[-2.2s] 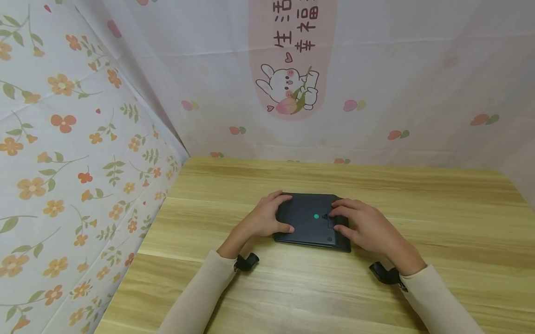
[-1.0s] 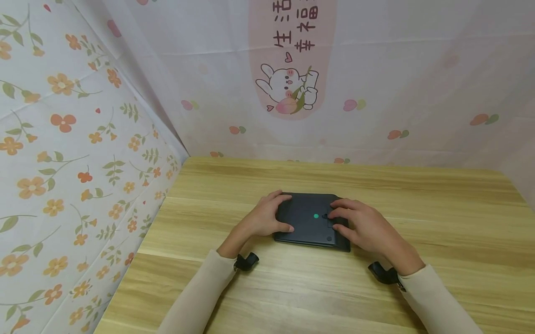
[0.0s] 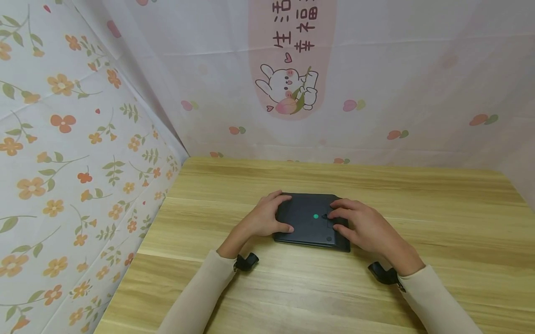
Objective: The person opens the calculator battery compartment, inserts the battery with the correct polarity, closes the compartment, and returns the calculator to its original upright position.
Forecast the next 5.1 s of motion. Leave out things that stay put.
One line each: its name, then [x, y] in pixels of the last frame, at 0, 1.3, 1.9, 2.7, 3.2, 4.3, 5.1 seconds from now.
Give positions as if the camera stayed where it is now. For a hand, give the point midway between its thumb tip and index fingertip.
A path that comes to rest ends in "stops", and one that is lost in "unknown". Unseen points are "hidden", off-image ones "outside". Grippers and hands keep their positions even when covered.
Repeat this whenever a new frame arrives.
left hand: [295, 213] [295, 213] [296, 213] [299, 225] [304, 231] [315, 233] [313, 229]

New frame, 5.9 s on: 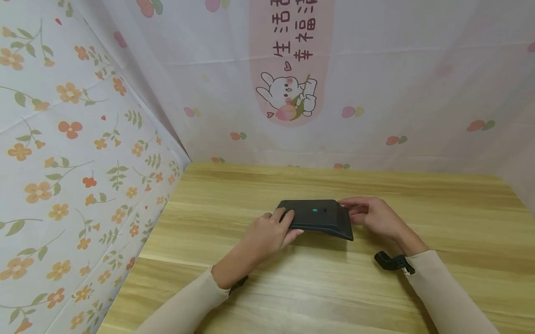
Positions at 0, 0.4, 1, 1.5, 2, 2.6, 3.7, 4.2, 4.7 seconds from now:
dark gray desktop calculator: [313, 216] [317, 211] [317, 200] [319, 198] [320, 203] [323, 212] [328, 220] stops
left hand: [300, 224] [295, 216] [292, 202] [289, 197] [289, 203] [295, 217] [304, 248] [304, 244] [305, 242]
right hand: [348, 211] [350, 210] [355, 208] [357, 204] [360, 201] [359, 195] stops

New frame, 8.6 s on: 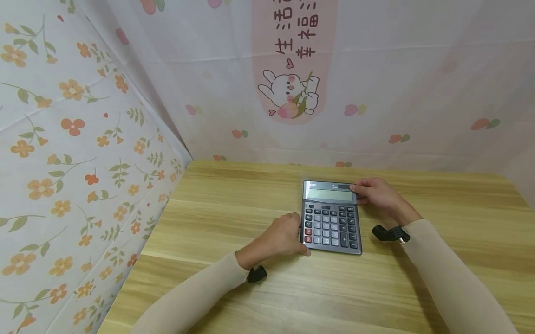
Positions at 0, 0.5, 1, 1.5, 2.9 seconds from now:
right hand: [354, 189] [354, 190] [354, 189] [358, 191] [361, 201]

